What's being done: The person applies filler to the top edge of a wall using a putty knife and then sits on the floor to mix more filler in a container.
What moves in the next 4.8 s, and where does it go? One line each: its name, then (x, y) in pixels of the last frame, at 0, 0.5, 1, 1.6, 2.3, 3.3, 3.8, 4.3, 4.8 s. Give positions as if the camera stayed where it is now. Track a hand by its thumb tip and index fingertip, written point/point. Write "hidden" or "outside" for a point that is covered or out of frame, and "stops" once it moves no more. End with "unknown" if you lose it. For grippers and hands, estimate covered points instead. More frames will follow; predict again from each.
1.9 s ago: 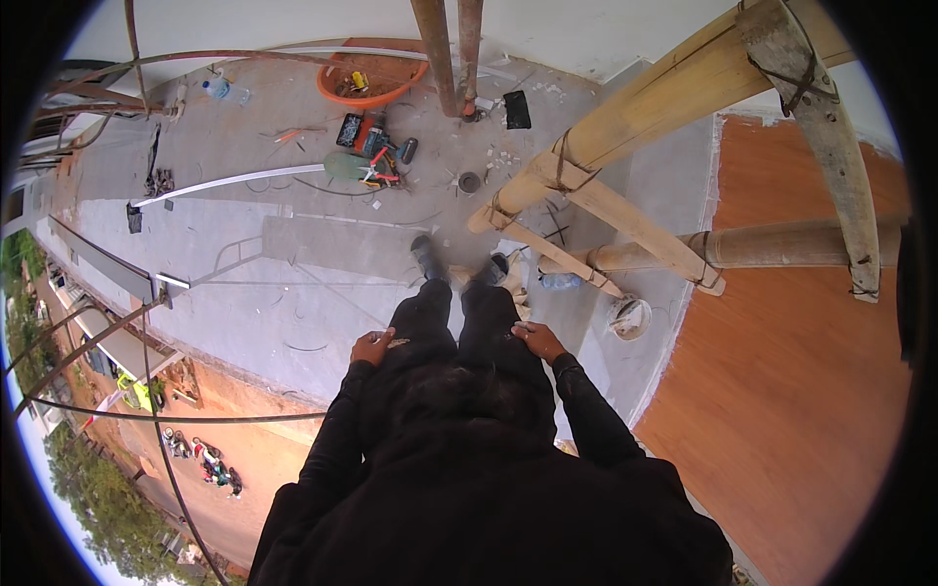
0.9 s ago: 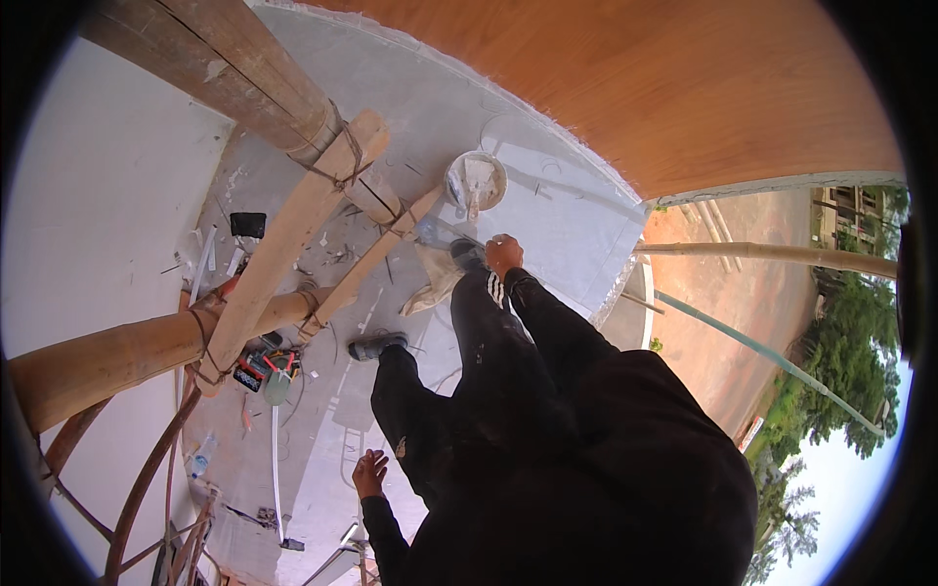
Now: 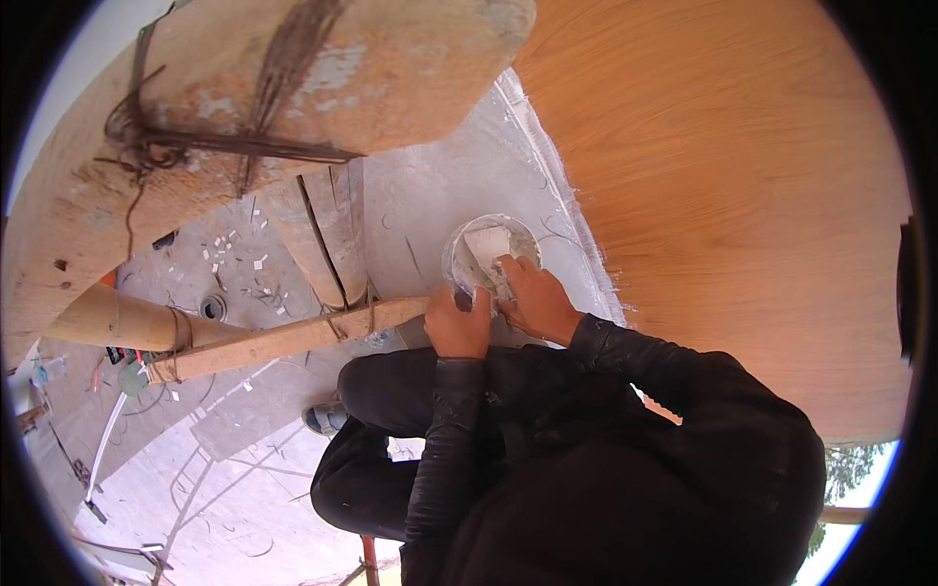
wooden-handled putty knife: (497, 265) (519, 274) (513, 256) (516, 282) (513, 279) (506, 290) (522, 258) (514, 249) (506, 265)
wide blue scraper: (463, 274) (433, 291) (415, 257) (430, 256) (432, 261) (440, 255) (442, 254) (445, 260) (447, 271)
left hand: (478, 287)/(461, 297) (460, 306)/(446, 312) (435, 283)/(416, 292) (444, 278)/(425, 281) (446, 282)/(429, 287) (449, 277)/(432, 281) (445, 274)/(427, 277) (449, 276)/(433, 283) (451, 291)/(435, 296)
right hand: (506, 302)/(505, 261) (550, 289)/(544, 281) (537, 268)/(530, 267) (542, 294)/(537, 289) (541, 295)/(541, 290) (528, 312)/(526, 307) (538, 260)/(535, 266) (527, 266)/(527, 265) (520, 290)/(523, 284)

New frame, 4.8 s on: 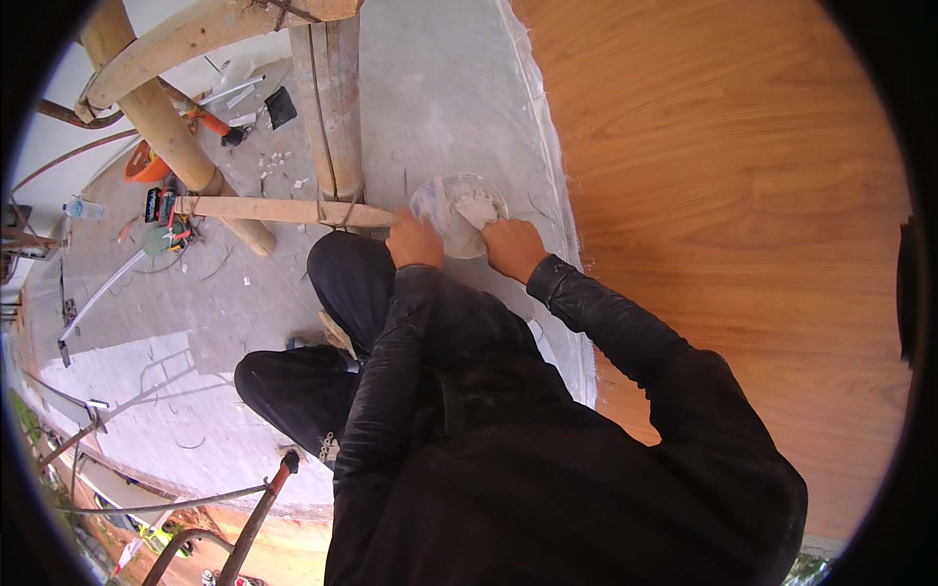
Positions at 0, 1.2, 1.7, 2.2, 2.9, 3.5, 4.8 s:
clear water bottle with blue cap: hidden hidden (341, 278) (333, 258) (323, 232) (490, 191) (534, 314)
left hand: (425, 218)/(411, 219) (430, 214)/(415, 217) (406, 262)/(386, 258) (280, 357)/(278, 362) (282, 338)/(286, 343) (515, 259)/(449, 183) (456, 251)/(438, 262)
right hand: (488, 241)/(494, 240) (501, 244)/(502, 241) (499, 230)/(506, 220) (367, 243)/(372, 242) (322, 243)/(315, 217) (489, 144)/(484, 101) (508, 322)/(518, 286)

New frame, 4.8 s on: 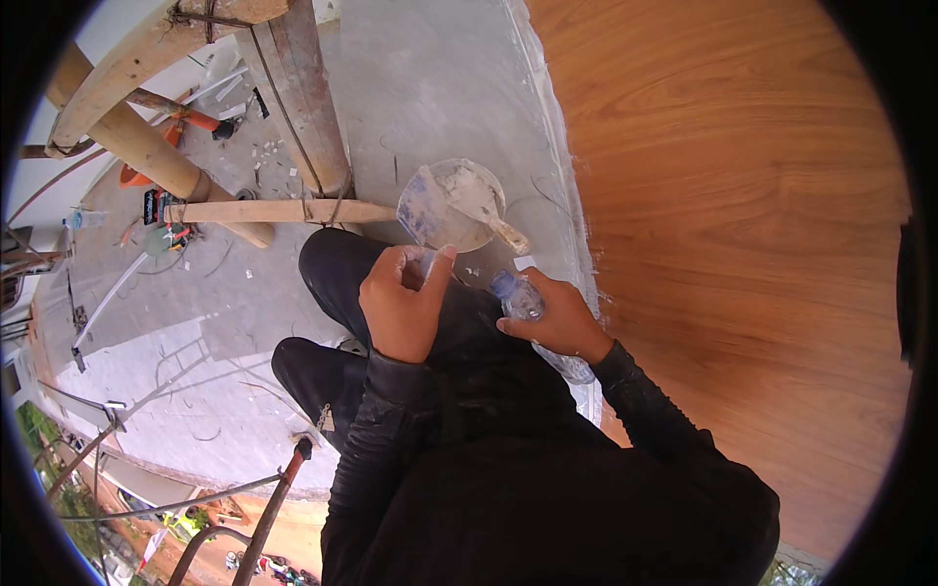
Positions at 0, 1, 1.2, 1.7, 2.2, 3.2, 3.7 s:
wooden-handled putty knife: (488, 212) (488, 212) (488, 212) (488, 212) (488, 212) (473, 199) (469, 199)
clear water bottle with blue cap: (533, 318) (518, 298) (493, 320) (536, 364) (539, 375) (417, 75) (417, 75)
left hand: (445, 254)/(427, 264) (426, 271)/(414, 238) (462, 325)/(459, 288) (487, 382)/(509, 330) (522, 419)/(538, 367) (416, 224)/(404, 227) (422, 212)/(412, 202)
right hand: (506, 324)/(519, 282) (492, 322)/(500, 268) (478, 355)/(478, 296) (523, 410)/(470, 347) (576, 418)/(489, 397) (481, 202)/(489, 160) (493, 215)/(495, 217)

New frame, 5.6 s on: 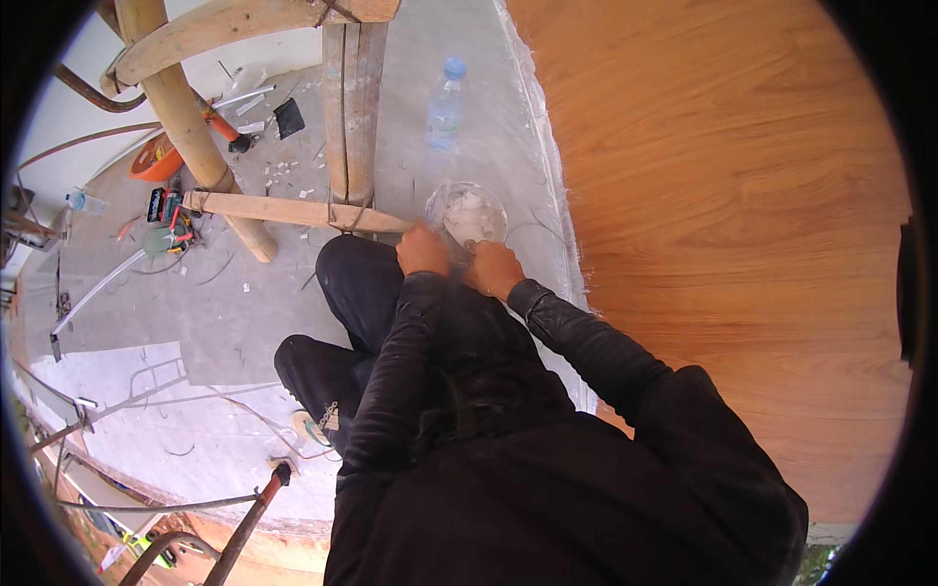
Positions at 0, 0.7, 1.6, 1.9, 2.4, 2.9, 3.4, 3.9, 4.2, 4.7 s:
wooden-handled putty knife: (471, 239) (487, 234) (483, 233) (480, 240) (486, 242) (479, 243) (481, 241) (509, 235) (493, 260) (485, 264)
wide blue scraper: (437, 209) (437, 211) (440, 227) (464, 227) (443, 229) (427, 227) (442, 234) (449, 234) (442, 264) (439, 246)
left hand: (436, 230)/(429, 231) (437, 231)/(428, 233) (442, 244)/(432, 247) (457, 249)/(449, 248) (445, 244)/(434, 248) (435, 242)/(426, 247) (439, 249)/(430, 254) (432, 258)/(435, 244) (423, 275)/(429, 253) (446, 257)/(426, 245)
right hand: (477, 260)/(479, 250) (488, 236)/(493, 244) (490, 233)/(483, 236) (480, 239)/(472, 238) (490, 248)/(485, 258) (490, 253)/(487, 251) (483, 245)/(479, 256) (528, 258)/(519, 252) (519, 274)/(509, 271) (509, 279)/(498, 271)

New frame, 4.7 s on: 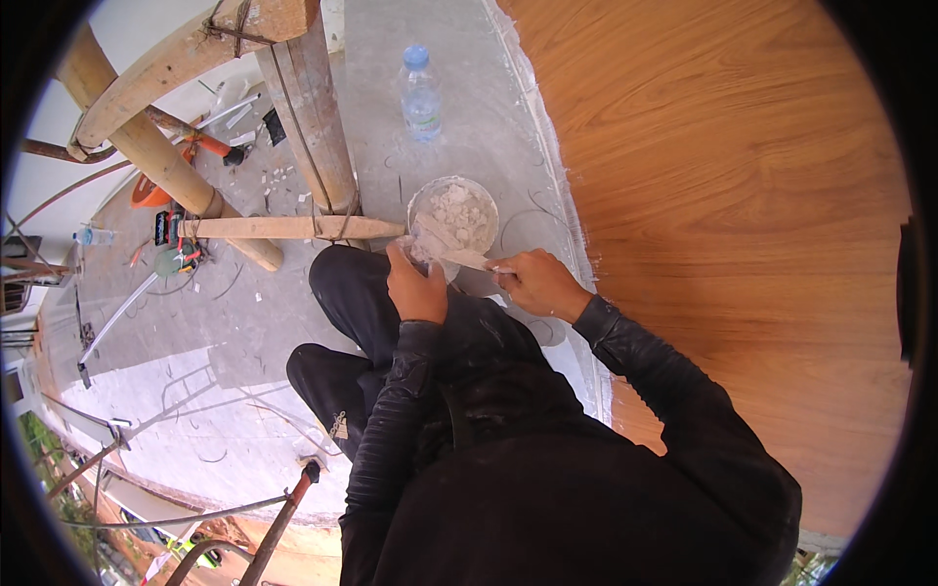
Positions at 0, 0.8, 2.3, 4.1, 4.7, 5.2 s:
wooden-handled putty knife: (478, 262) (468, 260) (447, 225) (453, 207) (445, 211) (456, 214)
left hand: (437, 258)/(416, 248) (414, 256)/(407, 247) (423, 265)/(417, 260) (428, 251)/(407, 248) stops
right hand: (503, 277)/(492, 268) (488, 279)/(480, 271) (460, 233)/(462, 229) (476, 222)/(483, 219) (462, 225)/(460, 220) (472, 226)/(475, 225)

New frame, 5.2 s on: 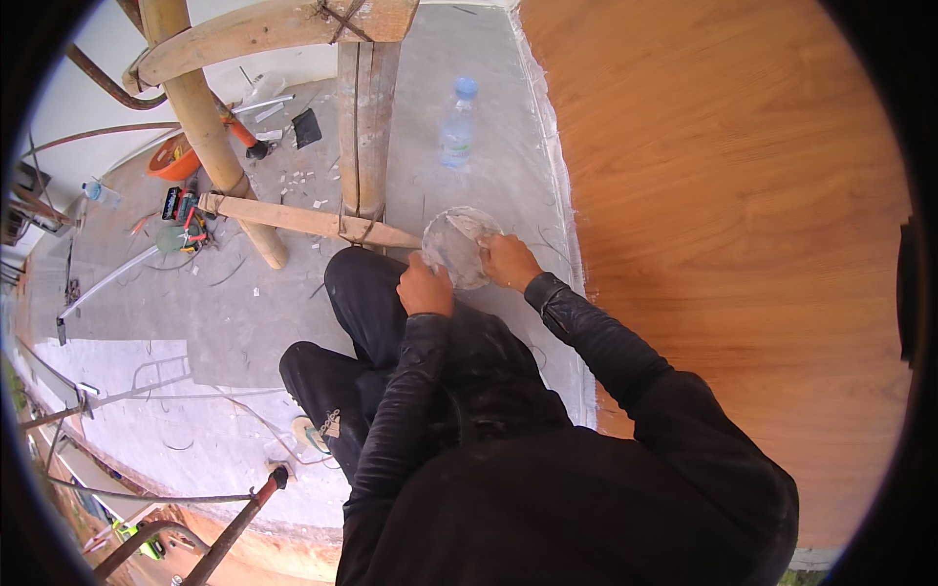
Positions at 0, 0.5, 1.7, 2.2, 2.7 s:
wooden-handled putty knife: (471, 236) (467, 243) (459, 257) (474, 262) (470, 243)
right hand: (484, 249)/(486, 249) (478, 253)/(478, 251) (467, 255)/(468, 248) (497, 272)/(498, 267) (482, 256)/(484, 253)

